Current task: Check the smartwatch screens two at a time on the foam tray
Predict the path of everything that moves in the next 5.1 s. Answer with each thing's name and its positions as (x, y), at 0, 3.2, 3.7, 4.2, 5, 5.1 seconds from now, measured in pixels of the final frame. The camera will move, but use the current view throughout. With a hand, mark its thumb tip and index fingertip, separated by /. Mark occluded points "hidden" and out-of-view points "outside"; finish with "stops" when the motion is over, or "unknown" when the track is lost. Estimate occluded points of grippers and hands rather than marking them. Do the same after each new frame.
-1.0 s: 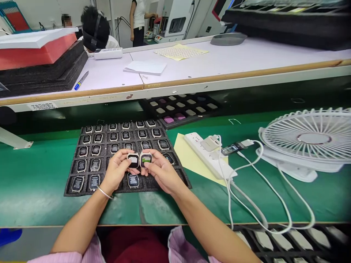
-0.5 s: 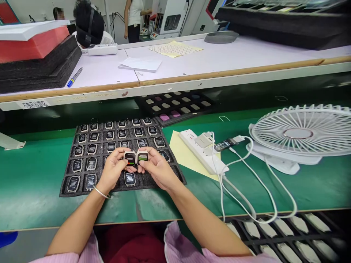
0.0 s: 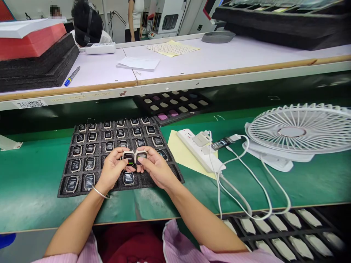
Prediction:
white-cased smartwatch: (129, 159) hidden hidden (107, 120) (107, 124) (108, 125)
white-cased smartwatch: (141, 158) (139, 123) (130, 121) (131, 117) (128, 121) (128, 122)
right hand: (137, 158)/(137, 151) (153, 108)/(132, 105) (137, 112)/(124, 105) (132, 122)/(127, 108) (129, 131)/(124, 111) (129, 131)/(124, 110)

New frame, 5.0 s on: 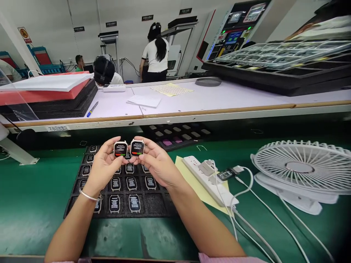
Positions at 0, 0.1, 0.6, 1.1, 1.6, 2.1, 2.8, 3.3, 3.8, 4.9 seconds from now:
white-cased smartwatch: (120, 149) (120, 150) (124, 151) (126, 153) (125, 153) (115, 102) (102, 41) outside (101, 8) (124, 136)
white-cased smartwatch: (137, 148) (137, 149) (139, 149) (141, 150) (140, 150) (140, 100) (144, 30) outside outside (144, 136)
left hand: (126, 155)/(121, 138) (126, 155)/(121, 138) (127, 155)/(123, 140) (126, 154)/(126, 143) (123, 156)/(124, 142) (119, 114)/(113, 83) (116, 68)/outside (126, 30)/outside (133, 35)/outside (134, 147)/(124, 116)
right hand: (137, 156)/(134, 139) (138, 156)/(134, 139) (137, 155)/(135, 139) (136, 152)/(137, 142) (136, 153)/(136, 141) (146, 85)/(137, 86) (144, 61)/(136, 2) (157, 27)/outside (157, 31)/outside (144, 150)/(140, 123)

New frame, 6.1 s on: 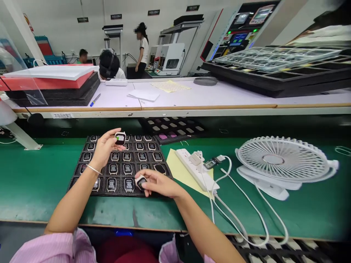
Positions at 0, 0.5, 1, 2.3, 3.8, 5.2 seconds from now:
white-cased smartwatch: (120, 138) (106, 64) (107, 33) (104, 31) (120, 129) (123, 155)
white-cased smartwatch: (141, 183) (139, 183) (139, 184) (138, 184) (141, 174) (134, 158)
left hand: (118, 139)/(120, 130) (95, 60)/(104, 49) (79, 4)/(104, 11) outside/(101, 7) (121, 130)/(119, 118) (129, 160)/(125, 147)
right hand: (140, 183)/(136, 178) (138, 177)/(134, 178) (138, 177)/(134, 178) (138, 178)/(134, 178) (142, 168)/(136, 167) (135, 160)/(132, 151)

